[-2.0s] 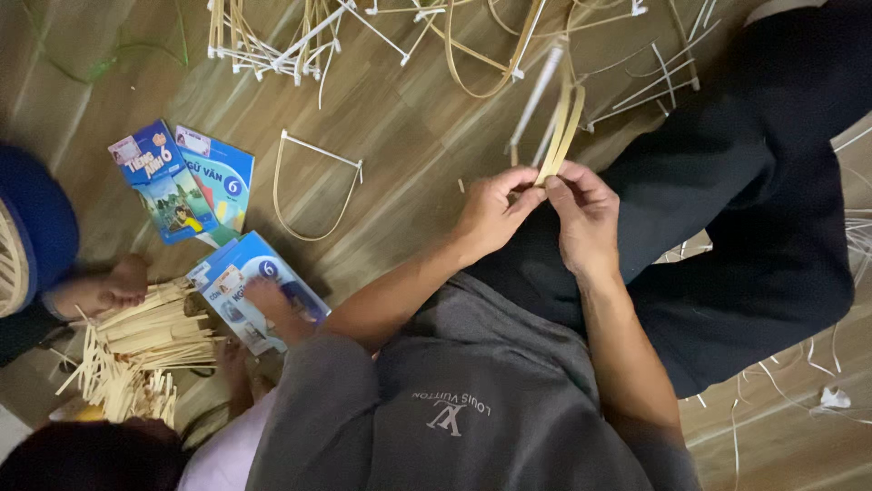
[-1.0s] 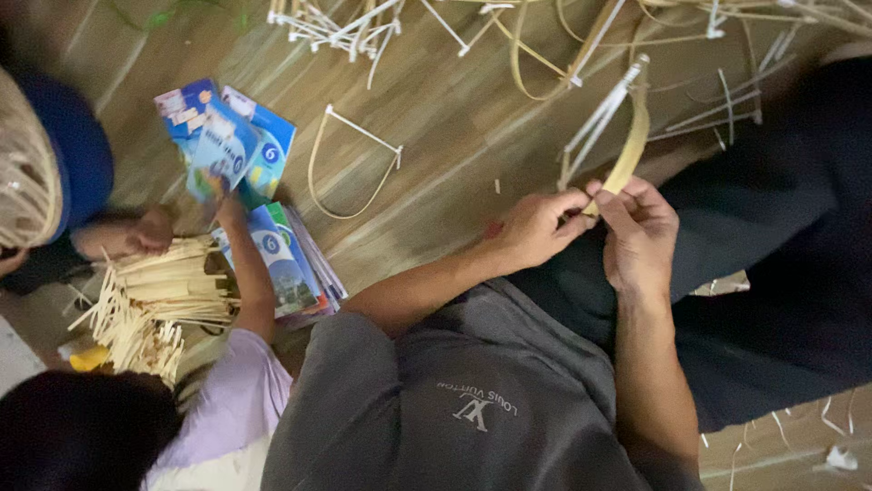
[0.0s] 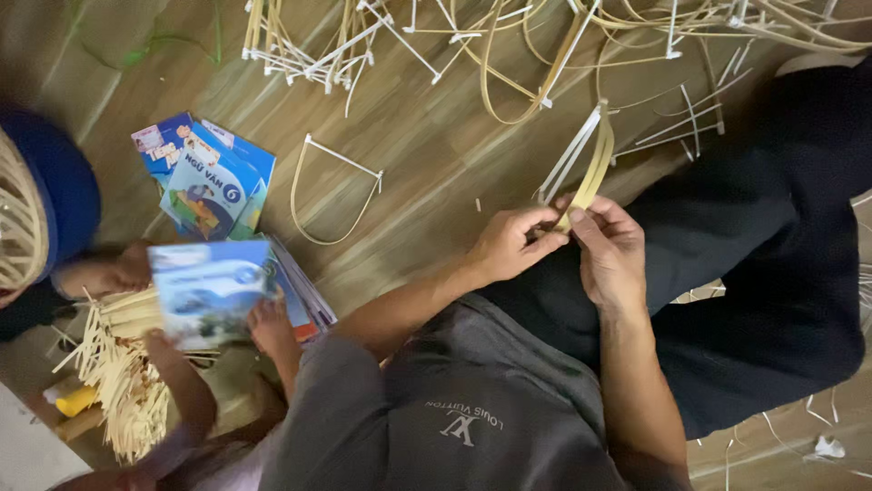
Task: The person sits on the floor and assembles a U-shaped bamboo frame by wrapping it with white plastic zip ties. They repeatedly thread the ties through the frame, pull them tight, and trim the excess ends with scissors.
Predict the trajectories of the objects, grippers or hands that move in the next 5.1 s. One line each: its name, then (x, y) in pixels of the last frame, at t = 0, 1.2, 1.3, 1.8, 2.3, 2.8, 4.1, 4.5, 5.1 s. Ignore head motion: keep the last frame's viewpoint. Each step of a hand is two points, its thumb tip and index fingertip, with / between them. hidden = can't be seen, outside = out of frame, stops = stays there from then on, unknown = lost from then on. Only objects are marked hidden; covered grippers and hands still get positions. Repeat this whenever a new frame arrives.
bundle of U-shaped bamboo frames: (586, 166) (581, 197) (579, 190) (561, 183) (563, 182) (566, 185) (563, 184) (576, 182) (583, 181)
left hand: (569, 239)/(567, 222) (553, 210)/(558, 216) (548, 190)/(549, 199) (549, 177)/(527, 184) (547, 180)/(539, 181) (549, 185)/(537, 187) (534, 184)/(533, 188) (561, 186)/(551, 193) (566, 180)/(552, 191)
right hand: (576, 213)/(572, 200) (613, 198)/(600, 161) (615, 191)/(604, 156) (581, 205)/(582, 171) (584, 204)/(581, 174) (586, 207)/(585, 182) (599, 206)/(597, 182) stops

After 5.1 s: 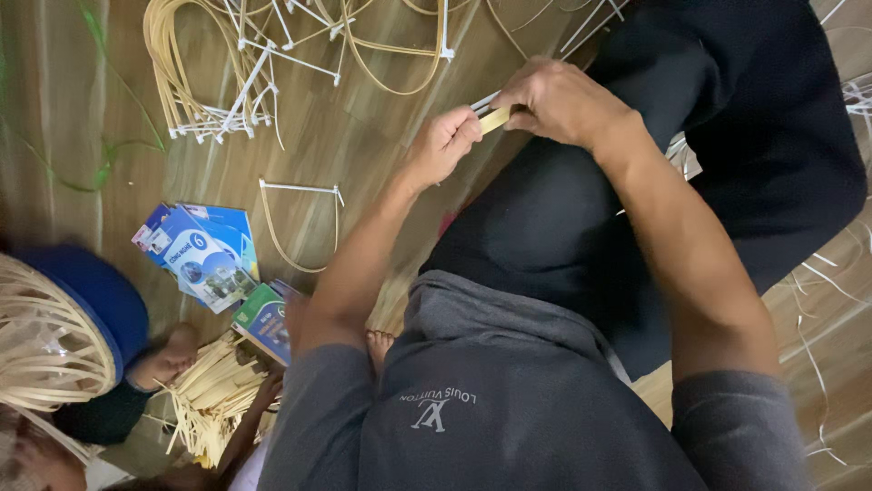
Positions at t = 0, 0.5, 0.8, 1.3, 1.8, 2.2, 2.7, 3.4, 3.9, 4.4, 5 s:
bundle of U-shaped bamboo frames: (490, 116) (485, 109) (472, 114) (449, 115) (479, 113) (479, 113) (487, 116) (492, 116) (496, 112) (498, 112) (505, 107)
left hand: (478, 123)/(474, 139) (482, 118)/(476, 119) (443, 115)/(456, 106) (351, 76)/(355, 66) (460, 106)/(462, 98) (471, 123)/(478, 126) (467, 128)/(467, 143) (479, 126)/(478, 137) (482, 122)/(480, 136) (486, 117)/(483, 128) (468, 116)/(468, 131)
right hand: (508, 129)/(495, 106) (493, 122)/(487, 112) (497, 126)/(494, 113) (498, 125)/(501, 117) (499, 125)/(500, 116) (501, 124)/(499, 112) (506, 130)/(497, 105) (510, 135)/(500, 110) (513, 127)/(501, 107) (513, 128)/(502, 105) (516, 132)/(506, 87)

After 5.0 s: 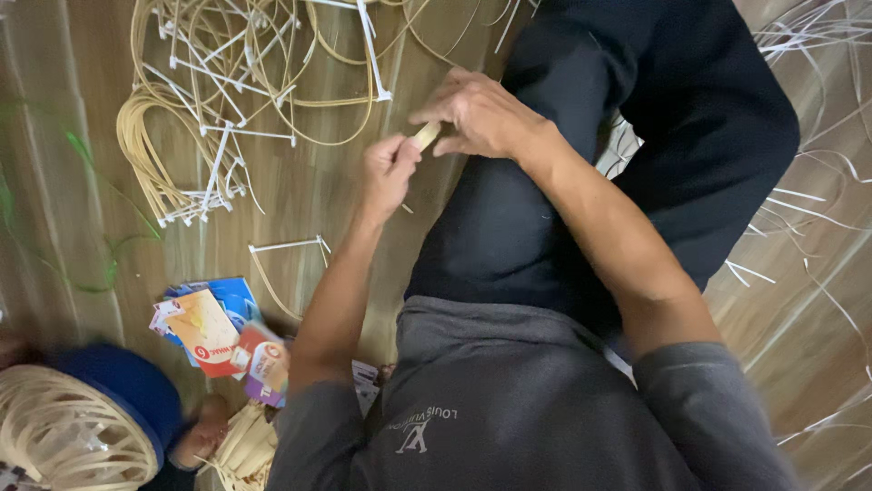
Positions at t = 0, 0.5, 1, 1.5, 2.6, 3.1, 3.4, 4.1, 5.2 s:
bundle of U-shaped bamboo frames: (426, 134) (349, 101) (382, 83) (463, 41) (472, 82) (470, 105) (493, 109) (618, 142) (630, 170)
long white plastic tie: hidden hidden hidden hidden hidden hidden hidden (733, 270) (651, 267)
left hand: (401, 150)/(405, 163) (259, 162)/(286, 184) (270, 173)/(288, 205) (373, 153)/(385, 180) (403, 140)/(412, 165) (402, 162)/(407, 184) (421, 166)/(425, 187) (537, 215)/(534, 225) (575, 194)/(566, 216)
right hand: (438, 153)/(414, 117) (466, 57)/(462, 37) (837, 31)/(830, 9) (846, 161)/(857, 154) outside outside outside (749, 288)/(789, 284) (697, 318)/(727, 288)

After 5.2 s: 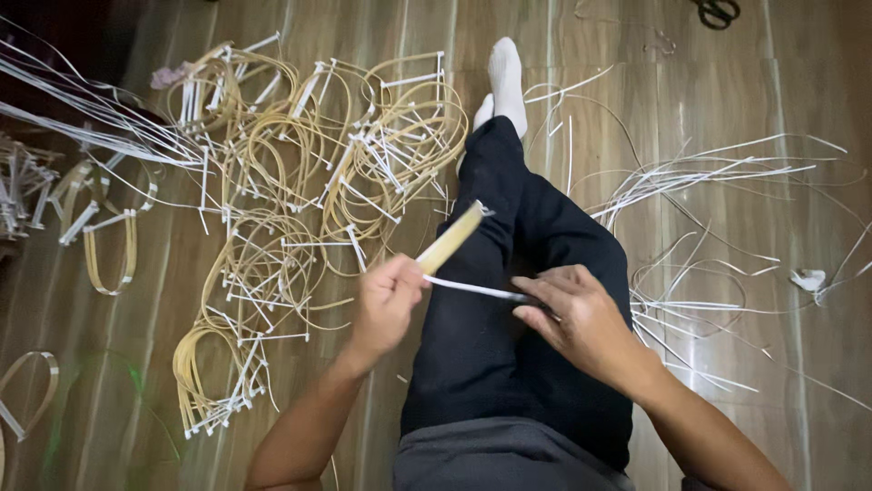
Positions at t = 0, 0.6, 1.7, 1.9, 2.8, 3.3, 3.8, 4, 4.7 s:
bundle of U-shaped bamboo frames: (447, 241) (480, 249) (488, 265) (488, 265) (529, 307) (468, 240) (467, 255) (465, 236) (477, 239)
long white plastic tie: (480, 289) (479, 294) (474, 296) (474, 296) (477, 264) (506, 257) (477, 243) (475, 217) (491, 240)
left hand: (420, 258)/(429, 277) (447, 266)/(445, 286) (443, 274)/(442, 289) (442, 272)/(443, 289) (472, 285)/(481, 292) (451, 261)/(456, 272) (458, 258)/(463, 258) (440, 243)/(441, 263) (432, 241)/(432, 257)
right hand: (518, 312)/(519, 285) (480, 296)/(471, 309) (476, 295)/(467, 308) (477, 294)/(466, 306) (477, 235)/(468, 229) (471, 302)/(465, 255) (475, 273)/(464, 274) (463, 300)/(453, 297) (451, 300)/(448, 297)

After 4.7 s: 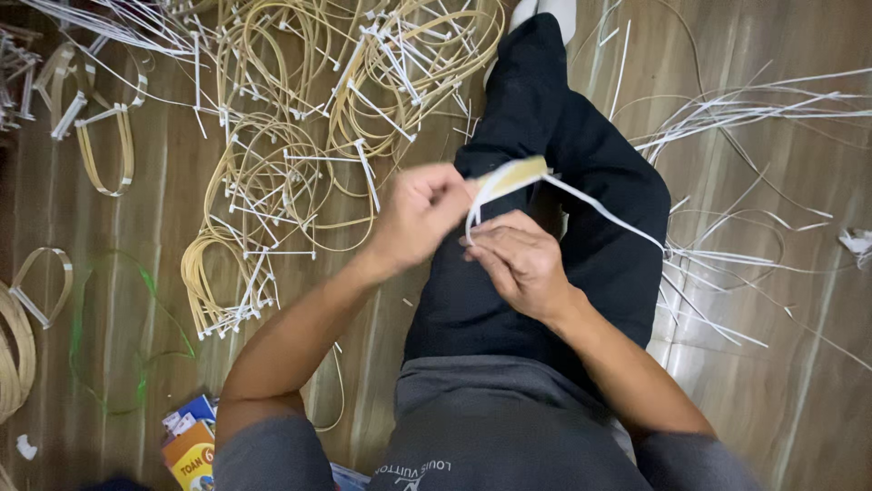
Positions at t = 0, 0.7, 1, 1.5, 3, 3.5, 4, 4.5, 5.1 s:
bundle of U-shaped bamboo frames: (507, 179) (389, 106) (523, 188) (574, 246) (452, 98) (484, 148) (399, 109) (500, 163) (566, 256)
long white plastic tie: (525, 181) (507, 250) (511, 318) (514, 229) (499, 201) (480, 214) (528, 209) (568, 194) (507, 221)
left hand: (454, 177)/(451, 195) (356, 107)/(363, 121) (482, 203)/(476, 218) (514, 253)/(516, 271) (485, 215)/(469, 212) (452, 205)/(448, 209) (355, 120)/(357, 131) (444, 192)/(444, 195) (494, 261)/(493, 275)
right hand: (471, 248)/(467, 244) (764, 304)/(777, 324) (511, 249)/(507, 230) (510, 205)/(504, 206) (525, 248)/(509, 247) (501, 243)/(492, 242) (589, 248)/(583, 225) (631, 273)/(644, 241) (501, 195)/(491, 200)

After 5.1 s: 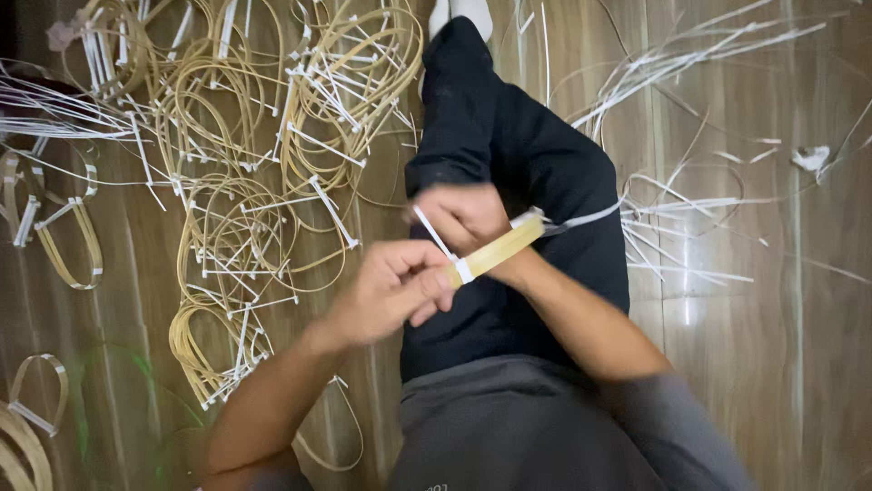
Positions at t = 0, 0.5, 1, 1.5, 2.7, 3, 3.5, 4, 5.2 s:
bundle of U-shaped bamboo frames: (495, 251) (417, 191) (343, 142) (418, 164) (279, 119) (276, 114) (385, 159) (292, 154) (431, 201)
long white plastic tie: (433, 232) (459, 234) (421, 230) (437, 196) (428, 265) (441, 256) (455, 232) (453, 201) (528, 269)
left hand: (429, 273)/(434, 286) (411, 242)/(418, 245) (400, 226)/(392, 224) (371, 202)/(375, 222) (372, 211)/(363, 213) (379, 218)/(370, 220) (353, 222)/(360, 231) (251, 154)/(271, 173) (412, 240)/(402, 246)
right hand: (421, 209)/(415, 216) (437, 270)/(429, 217) (433, 270)/(426, 269) (433, 244)/(422, 248) (479, 308)/(458, 320) (502, 293)/(479, 303) (502, 246)/(480, 260) (534, 231)/(518, 235) (427, 261)/(416, 261)

